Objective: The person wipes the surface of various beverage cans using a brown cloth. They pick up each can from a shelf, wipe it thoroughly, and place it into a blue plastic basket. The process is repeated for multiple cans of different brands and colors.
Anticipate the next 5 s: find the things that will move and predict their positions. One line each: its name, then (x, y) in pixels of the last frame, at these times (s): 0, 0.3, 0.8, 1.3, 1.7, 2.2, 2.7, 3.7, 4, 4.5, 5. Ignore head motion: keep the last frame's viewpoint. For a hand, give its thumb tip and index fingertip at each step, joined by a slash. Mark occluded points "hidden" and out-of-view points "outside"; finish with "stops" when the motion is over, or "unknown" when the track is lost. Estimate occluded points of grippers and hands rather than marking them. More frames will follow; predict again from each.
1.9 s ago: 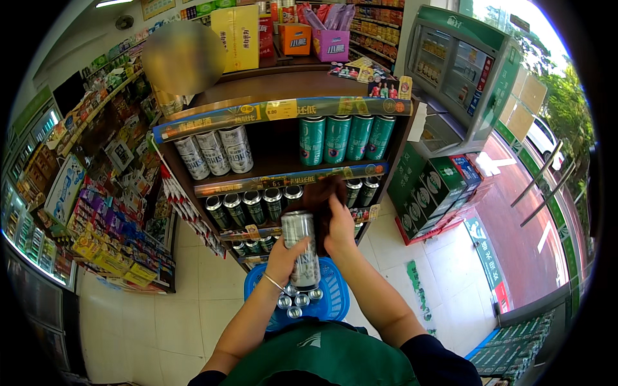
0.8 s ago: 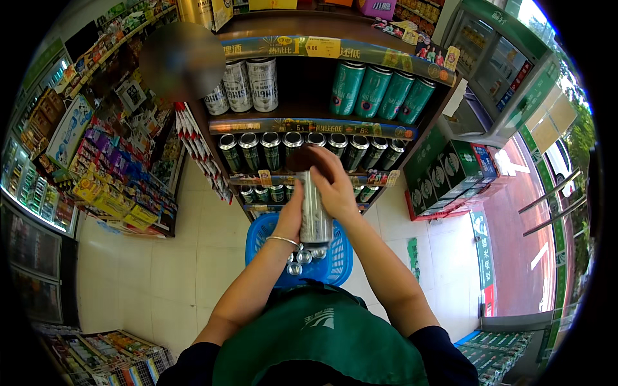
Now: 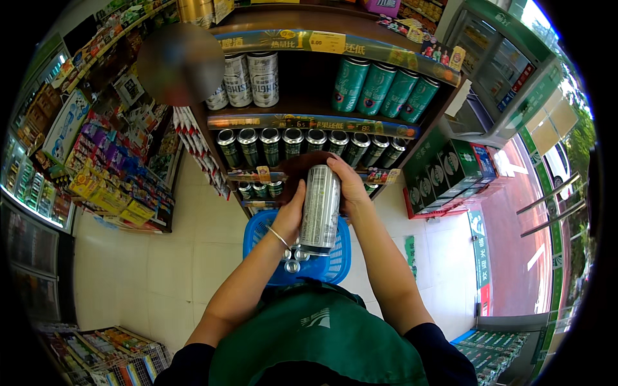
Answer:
brown cloth: (301, 168) (304, 166) (311, 236) (321, 243) (343, 233) (343, 257) (338, 259) (362, 134) (370, 121) (387, 147) (306, 175)
silver beer can: (320, 209) (307, 212) (294, 201) (304, 228) (303, 242) (314, 271) (312, 271) stops
teal green beer can: (350, 85) (350, 85) (350, 85) (350, 85) (350, 85) (350, 85) (350, 85) (350, 85) (345, 83) (346, 106) (313, 204)
left hand: (299, 179)/(326, 192) (287, 182)/(308, 184) (303, 207)/(285, 187) (311, 247)/(299, 211) (305, 254)/(292, 229) (309, 278)/(315, 262) (307, 275)/(310, 268) (344, 119)/(323, 89) (353, 92)/(328, 65) (349, 123)/(333, 90) (331, 198)/(317, 169)
right hand: (327, 160)/(319, 154) (315, 172)/(309, 159) (323, 208)/(308, 207) (325, 230)/(323, 225) (349, 226)/(349, 221) (350, 252)/(348, 248) (345, 254)/(343, 251) (390, 133)/(380, 119) (393, 112)/(386, 103) (409, 150)/(403, 130) (320, 194)/(319, 163)

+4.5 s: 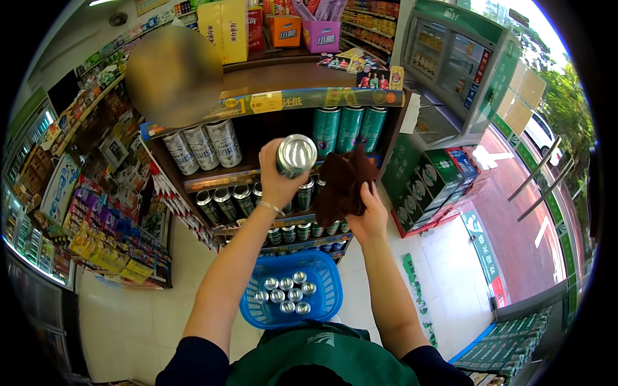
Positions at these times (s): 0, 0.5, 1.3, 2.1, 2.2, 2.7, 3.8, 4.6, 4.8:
brown cloth: (343, 184) (269, 226) (262, 261) (261, 251) (263, 271) (276, 246) (267, 259) (263, 269) (297, 275)
teal green beer can: (295, 156) (279, 250) (290, 291) (278, 284) (262, 247) (283, 289) (281, 291) (240, 256) (245, 260)
left hand: (305, 169)/(284, 143) (298, 242)/(281, 218) (259, 248)/(275, 235) (254, 249)/(275, 239) (248, 250)/(275, 242) (267, 256)/(300, 265) (272, 261)/(286, 255) (233, 250)/(263, 245) (231, 248)/(256, 245)
right hand: (364, 183)/(357, 165) (285, 241)/(277, 215) (271, 273)/(264, 247) (276, 269)/(270, 247) (273, 299)/(261, 277) (290, 238)/(276, 227) (272, 237)/(270, 225) (290, 290)/(270, 278) (306, 273)/(299, 261)

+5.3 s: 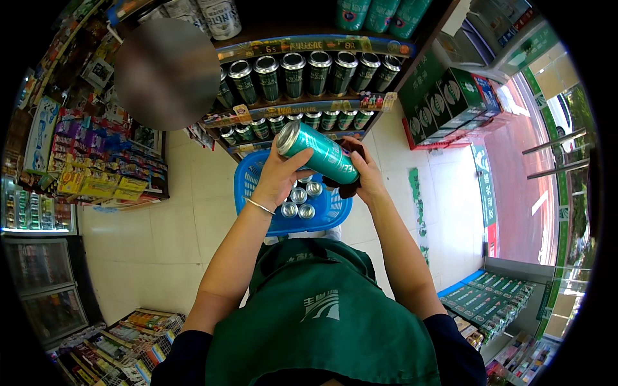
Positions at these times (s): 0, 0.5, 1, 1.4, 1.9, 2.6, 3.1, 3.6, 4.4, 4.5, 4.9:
brown cloth: (348, 172) (366, 187) (359, 197) (360, 188) (366, 146) (379, 128) (298, 86) (333, 102) (298, 103) (295, 101) (256, 162)
teal green beer can: (318, 152) (325, 184) (323, 205) stops
teal green beer can: (352, 14) (352, 14) (352, 14) (352, 14) (352, 14) (345, 15) (309, 121) (289, 140) (303, 161) (303, 160) (267, 125)
left hand: (309, 152)/(299, 132) (329, 200)/(317, 175) (317, 216)/(320, 198) (319, 213)/(318, 196) (337, 53)/(318, 28) (360, 35)/(335, 1) (330, 116)/(313, 81) (267, 120)/(291, 115) (284, 128)/(308, 137) (286, 129)/(307, 135) (251, 136)/(286, 127)
right hand: (352, 151)/(346, 139) (378, 173)/(373, 171) (372, 182)/(366, 181) (368, 181)/(362, 177) (381, 136)/(370, 129) (402, 118)/(389, 104) (320, 108)/(322, 55) (330, 126)/(324, 101) (307, 102)/(301, 89) (303, 98)/(300, 88) (278, 184)/(260, 151)

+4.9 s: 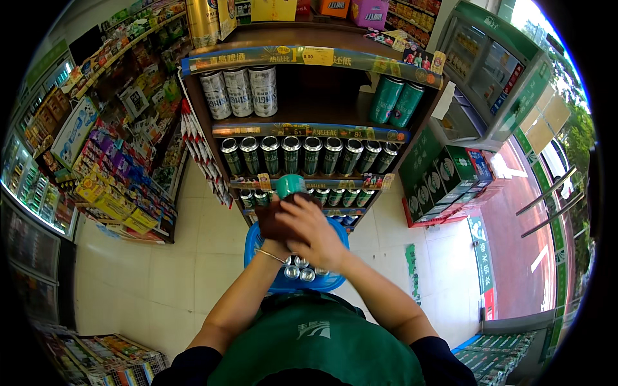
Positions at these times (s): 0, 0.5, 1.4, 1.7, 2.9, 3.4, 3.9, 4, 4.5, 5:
brown cloth: (280, 218) (322, 180) (316, 250) (312, 251) (322, 248) (350, 207) (394, 169) (393, 175) (401, 161) (311, 185)
teal green beer can: (292, 192) (305, 212) (290, 229) (271, 252) (278, 271) (283, 268) (283, 268) (283, 268) (283, 268) hidden
teal green beer can: (385, 99) (385, 99) (385, 99) (385, 99) (385, 99) (385, 99) (386, 102) (385, 102) (366, 135) (343, 178)
left hand: (277, 199)/(305, 197) (279, 193)/(316, 198) (299, 239)/(283, 214) (280, 263)/(266, 242) (286, 280)/(276, 269) (336, 204)/(337, 191) (395, 108)/(373, 83) (394, 109)/(378, 87) (369, 155)/(356, 122) (336, 214)/(327, 189)
right hand: (294, 238)/(285, 210) (332, 191)/(319, 202) (317, 230)/(312, 230) (314, 245)/(311, 242) (332, 246)/(325, 240) (379, 200)/(362, 190) (423, 166)/(408, 150) (422, 170)/(407, 154) (413, 170)/(399, 153) (331, 199)/(327, 172)

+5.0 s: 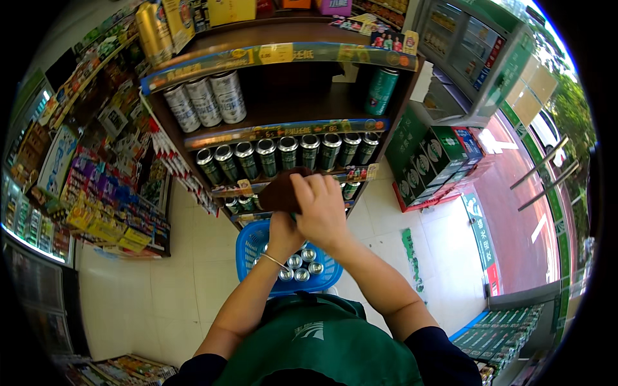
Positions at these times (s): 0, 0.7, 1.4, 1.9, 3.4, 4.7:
brown cloth: (283, 191) (265, 217) (250, 221) (262, 188) (340, 237) (348, 242)
teal green beer can: (316, 179) (290, 245) (263, 213) (276, 229) (293, 239) (325, 240)
left hand: (315, 215)/(303, 191) (267, 214)/(290, 214) (249, 210)/(274, 202) (249, 209)/(288, 214) (302, 250)/(287, 225) (321, 259)/(317, 245)
right hand: (306, 202)/(298, 175) (279, 212)/(266, 196) (275, 252)/(259, 231) (287, 184)/(276, 197) (338, 228)/(335, 226) (354, 236)/(348, 231)

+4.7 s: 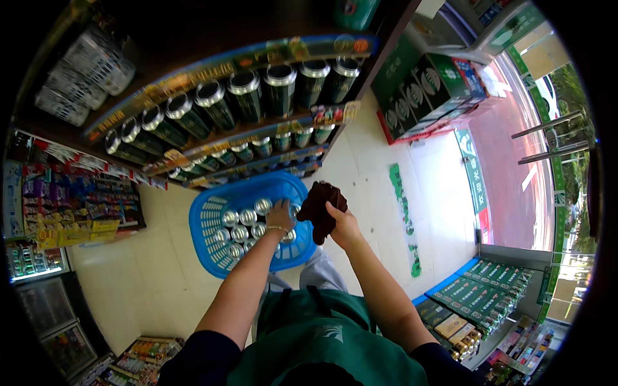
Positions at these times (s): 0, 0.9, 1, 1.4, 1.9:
brown cloth: (322, 209) (367, 67) (369, 68) (466, 73) (264, 186)
teal green beer can: (357, 13) (343, 4) (344, 5) (329, 65) (240, 159)
left hand: (294, 218)/(288, 201) (375, 9)/outside (374, 12)/outside (350, 94)/(321, 27) (241, 204)/(209, 174)
right hand: (329, 202)/(322, 193) (414, 49)/(389, 39) (417, 50)/(390, 38) (404, 94)/(393, 54) (261, 162)/(256, 124)

